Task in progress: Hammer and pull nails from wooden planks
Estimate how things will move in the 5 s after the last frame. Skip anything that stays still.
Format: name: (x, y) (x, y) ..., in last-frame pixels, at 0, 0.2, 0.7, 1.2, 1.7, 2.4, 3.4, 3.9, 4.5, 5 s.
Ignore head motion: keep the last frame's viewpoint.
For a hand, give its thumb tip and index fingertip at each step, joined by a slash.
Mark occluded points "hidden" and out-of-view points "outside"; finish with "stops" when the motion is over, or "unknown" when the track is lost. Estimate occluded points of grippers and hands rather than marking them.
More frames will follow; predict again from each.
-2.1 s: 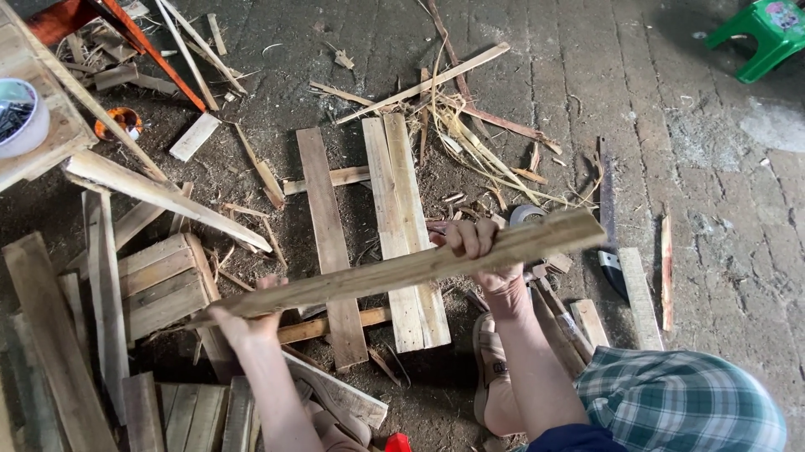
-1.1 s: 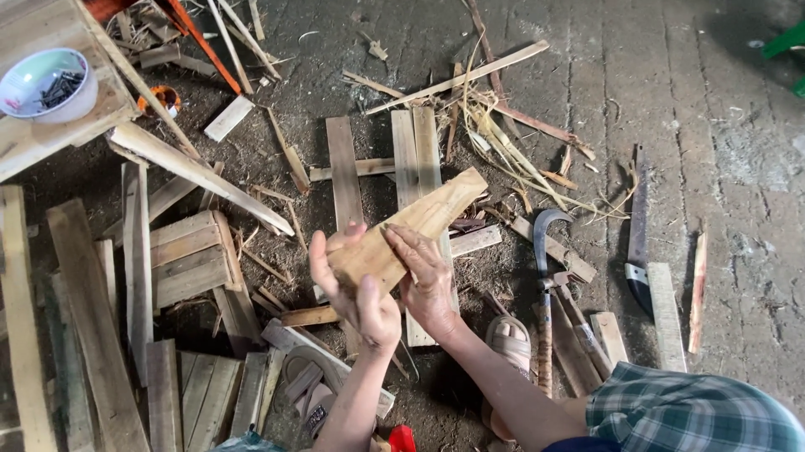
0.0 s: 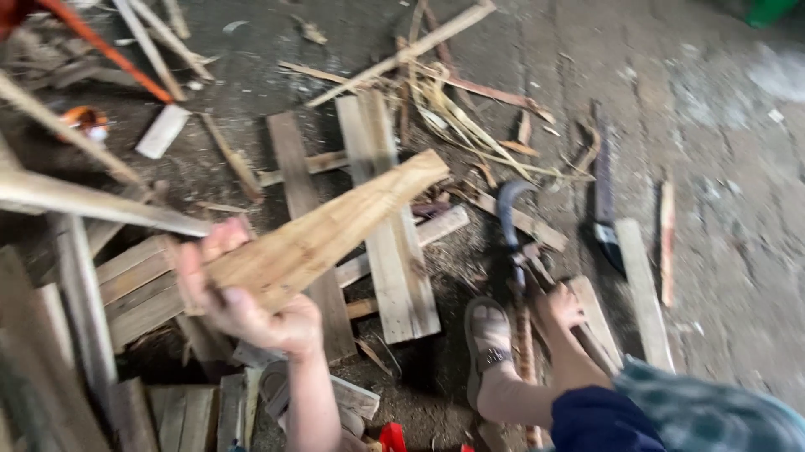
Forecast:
golden-brown wooden plank: (327, 234) (315, 236) (279, 254) (265, 262) (259, 266) (267, 270) (280, 271) stops
claw hammer: (566, 314) (566, 307) (525, 255) (419, 284) (410, 282) (409, 287) (382, 268) (370, 269) (400, 244) (405, 244)
left hand: (227, 299)/(187, 248) (237, 290)/(171, 242) (204, 309)/(171, 262) (137, 322)/(202, 305) (145, 311)/(207, 311) (146, 302)/(201, 308) (160, 286)/(214, 314) (150, 291)/(205, 320) (138, 298)/(198, 322) (131, 305)/(192, 324)
right hand: (537, 290)/(559, 289) (537, 283)/(555, 282) (507, 228)/(520, 225) (380, 255)/(390, 236) (370, 264)/(379, 243) (370, 268)/(372, 250) (363, 268)/(357, 237) (355, 272)/(344, 249) (381, 247)/(378, 211) (387, 242)/(377, 224)

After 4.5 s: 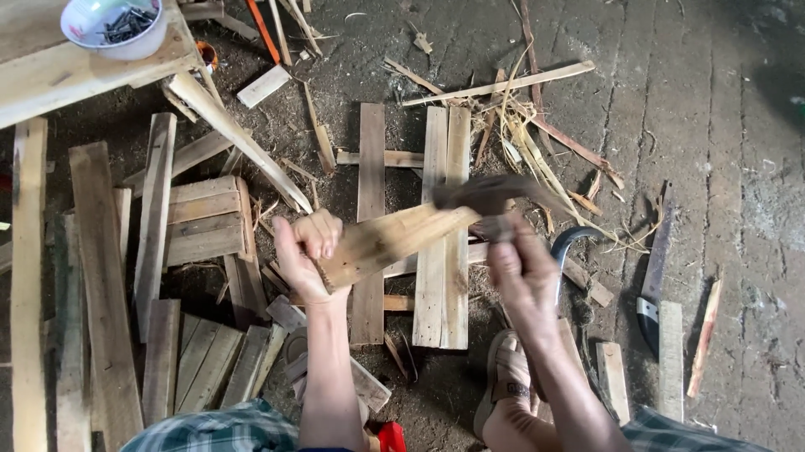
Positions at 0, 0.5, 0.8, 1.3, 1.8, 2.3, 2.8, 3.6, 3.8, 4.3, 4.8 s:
golden-brown wooden plank: (396, 239) (394, 239) (397, 235) (409, 231) (435, 202) (461, 192) (477, 193) (497, 181) (488, 185) (502, 177) (506, 170)
claw hammer: (506, 251) (508, 253) (484, 250) (494, 290) (544, 299) (515, 303) (518, 238) (533, 234) (526, 232) (592, 273) (562, 255)
left hand: (272, 221)/(311, 261) (261, 226)/(302, 261) (270, 225)/(313, 262) (261, 225)/(311, 244) (377, 200)/(361, 174) (426, 174)/(418, 176) (479, 156)/(453, 171) (506, 146)/(483, 165) (495, 155)/(471, 169) (509, 179)/(482, 178) (528, 160)/(492, 170)
right hand: (497, 248)/(497, 215) (499, 245)/(490, 226) (475, 251)/(474, 227) (492, 235)/(476, 218) (545, 236)/(501, 231) (519, 239)/(486, 241) (494, 227)/(495, 226) (517, 222)/(517, 220) (504, 220)/(511, 210) (507, 254)/(520, 236) (533, 235)/(544, 226)

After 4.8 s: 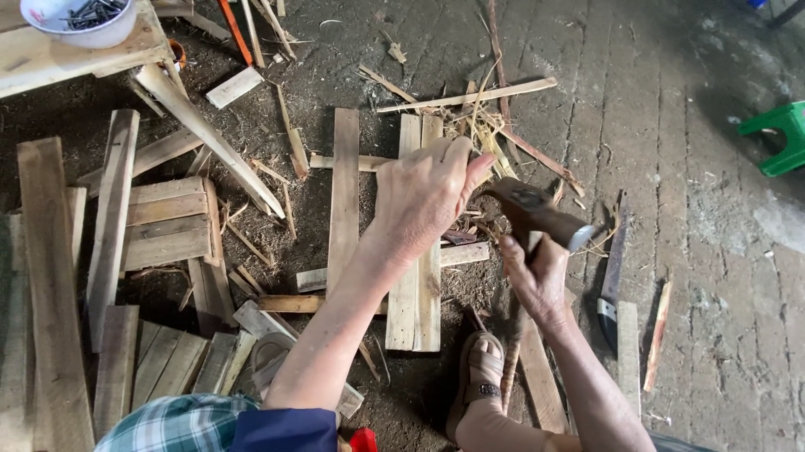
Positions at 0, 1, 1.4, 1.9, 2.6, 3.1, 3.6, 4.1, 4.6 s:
golden-brown wooden plank: (475, 169) hidden hidden (438, 154) (390, 121) (378, 204) (370, 216) stops
claw hammer: (528, 251) (560, 274) (556, 286) (586, 318) (597, 297) (582, 304) (538, 291) (492, 293) (519, 310)
left hand: (496, 160)/(463, 169) (513, 164)/(479, 171) (501, 160)/(473, 160) (416, 114)/(398, 131) (359, 188)/(358, 199) (403, 309)/(397, 312) (385, 249)/(388, 241) (396, 230)/(403, 228) (336, 233)/(342, 236)
right hand: (501, 232)/(511, 224) (499, 242)/(515, 230) (491, 240)/(503, 225) (514, 265)/(519, 232) (532, 225)/(524, 245) (526, 230)/(524, 254) (488, 225)/(481, 241) (453, 234)/(447, 258) (501, 254)/(508, 254)

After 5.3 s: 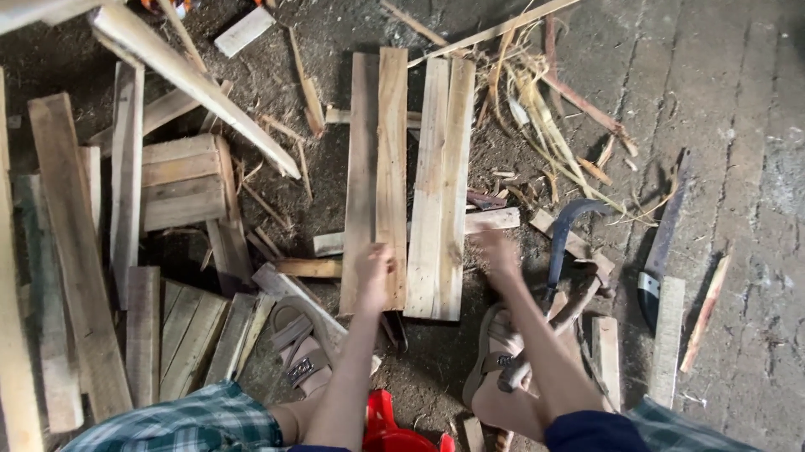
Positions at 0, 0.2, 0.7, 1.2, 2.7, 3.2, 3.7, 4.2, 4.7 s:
golden-brown wooden plank: (391, 180) (391, 180) (391, 180) (391, 180) (401, 166) (408, 174) stops
left hand: (386, 251)/(389, 250) (399, 246)/(401, 251) (402, 301)/(389, 314) (442, 310)/(439, 312) (416, 284)/(391, 279) (403, 303)/(385, 287) (399, 307)/(385, 285) (404, 303)/(390, 279) (409, 303)/(392, 275)
right hand: (482, 246)/(480, 235) (398, 245)/(398, 245) (478, 268)/(476, 268) (483, 275)/(479, 277) (478, 284)/(473, 282) (478, 280)/(474, 282) stops

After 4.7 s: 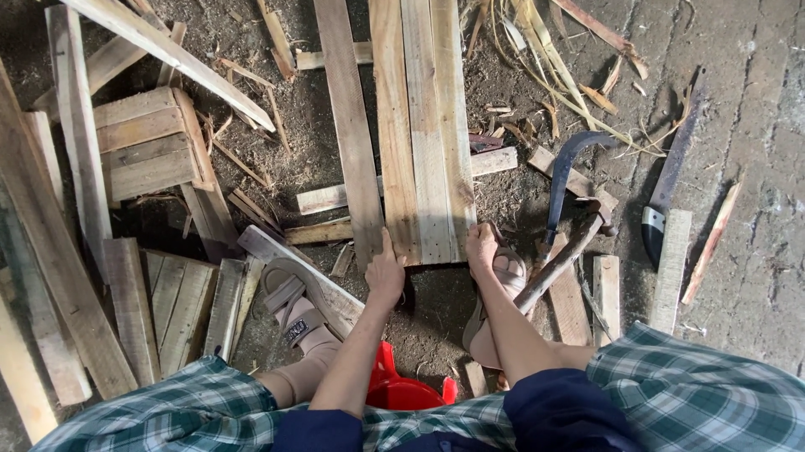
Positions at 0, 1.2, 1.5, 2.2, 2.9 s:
left hand: (406, 259)/(386, 231) (358, 181)/(339, 172) (364, 174)/(349, 166) (378, 165)/(350, 169) (338, 211)/(335, 183)

